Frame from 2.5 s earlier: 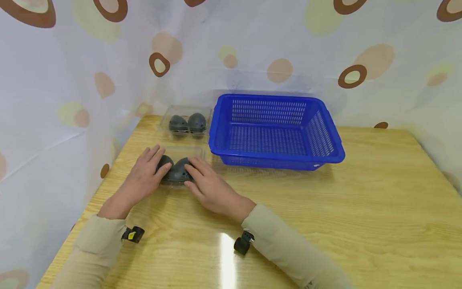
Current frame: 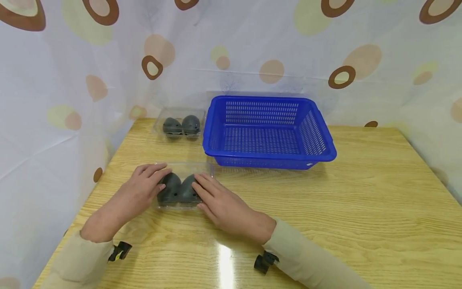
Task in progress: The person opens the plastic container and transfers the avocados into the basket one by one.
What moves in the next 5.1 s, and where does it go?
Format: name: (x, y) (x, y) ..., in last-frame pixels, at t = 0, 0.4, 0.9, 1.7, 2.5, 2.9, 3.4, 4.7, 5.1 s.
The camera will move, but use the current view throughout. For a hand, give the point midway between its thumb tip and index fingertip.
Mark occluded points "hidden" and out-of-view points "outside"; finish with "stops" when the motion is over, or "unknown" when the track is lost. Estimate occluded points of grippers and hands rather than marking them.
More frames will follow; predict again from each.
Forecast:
clear plastic clamshell container: (180, 184) (185, 187) (195, 190) (213, 192) (228, 192) (237, 194) (241, 194) stops
dark green avocado: (191, 188) (195, 191) (206, 193) (223, 195) (238, 196) (248, 196) (251, 197) (253, 200) (256, 199)
dark green avocado: (169, 187) (175, 189) (185, 192) (202, 192) (216, 192) (226, 193) stops
left hand: (175, 176) (180, 179) (190, 180) (207, 182) (224, 190) (234, 191) unknown

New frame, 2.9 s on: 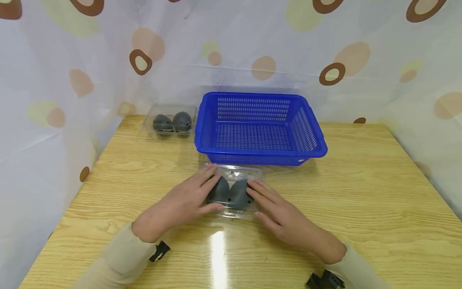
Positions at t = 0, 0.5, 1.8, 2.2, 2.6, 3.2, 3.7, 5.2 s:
dark green avocado: (240, 193) (243, 194) (246, 197) (248, 197) stops
right hand: (255, 198) (258, 200) (266, 204) (274, 201) (278, 202) (273, 210) stops

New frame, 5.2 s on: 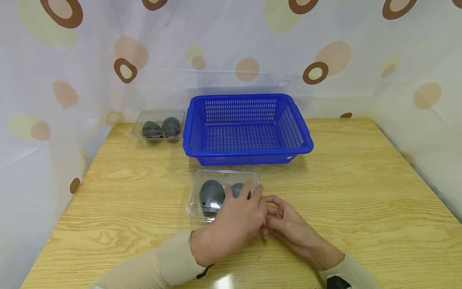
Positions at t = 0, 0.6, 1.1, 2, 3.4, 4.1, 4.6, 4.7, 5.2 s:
left hand: (266, 209) (271, 209) (270, 211) (267, 203) (232, 195) (218, 166) (212, 149) (210, 146) (210, 157)
right hand: (263, 209) (264, 209) (264, 211) (266, 210) (269, 213) (270, 216) (270, 220) stops

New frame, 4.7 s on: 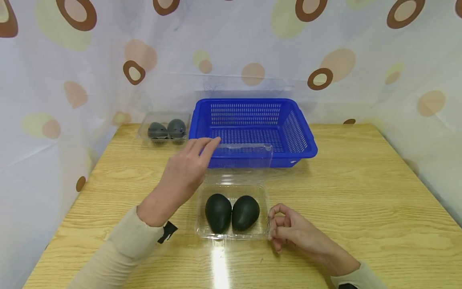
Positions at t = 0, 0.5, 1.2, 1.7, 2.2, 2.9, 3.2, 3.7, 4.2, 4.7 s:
left hand: (216, 148) (216, 159) (223, 186) (228, 200) (230, 206) stops
right hand: (274, 222) (273, 223) (275, 220) (278, 196) (252, 203) (248, 209) (247, 210) (248, 216) stops

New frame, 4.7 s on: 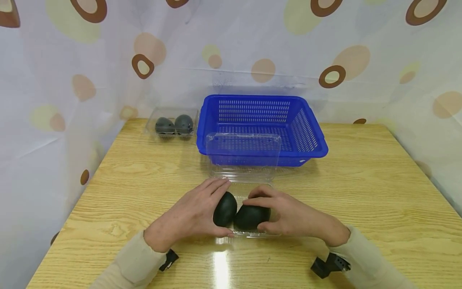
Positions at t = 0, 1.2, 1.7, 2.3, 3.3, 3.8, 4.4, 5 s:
dark green avocado: (253, 216) (257, 209) (264, 204) (275, 195) (294, 170) (302, 155) (308, 142) (305, 139)
right hand: (255, 213) (260, 204) (268, 200) (280, 192) (299, 169) (305, 153) (311, 141) (306, 136)

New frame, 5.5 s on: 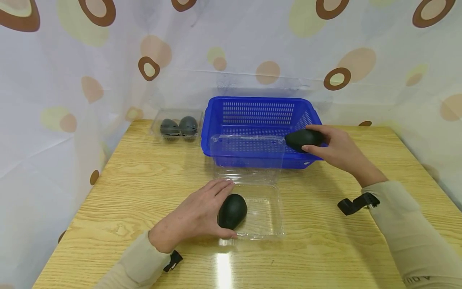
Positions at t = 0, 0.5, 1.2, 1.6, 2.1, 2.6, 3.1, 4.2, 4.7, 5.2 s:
dark green avocado: (305, 140) (299, 142) (292, 145) (289, 147) stops
right hand: (305, 138) (298, 139) (292, 143) (291, 146) (292, 147) (293, 141) (297, 134) (288, 161) (268, 182) (252, 198)

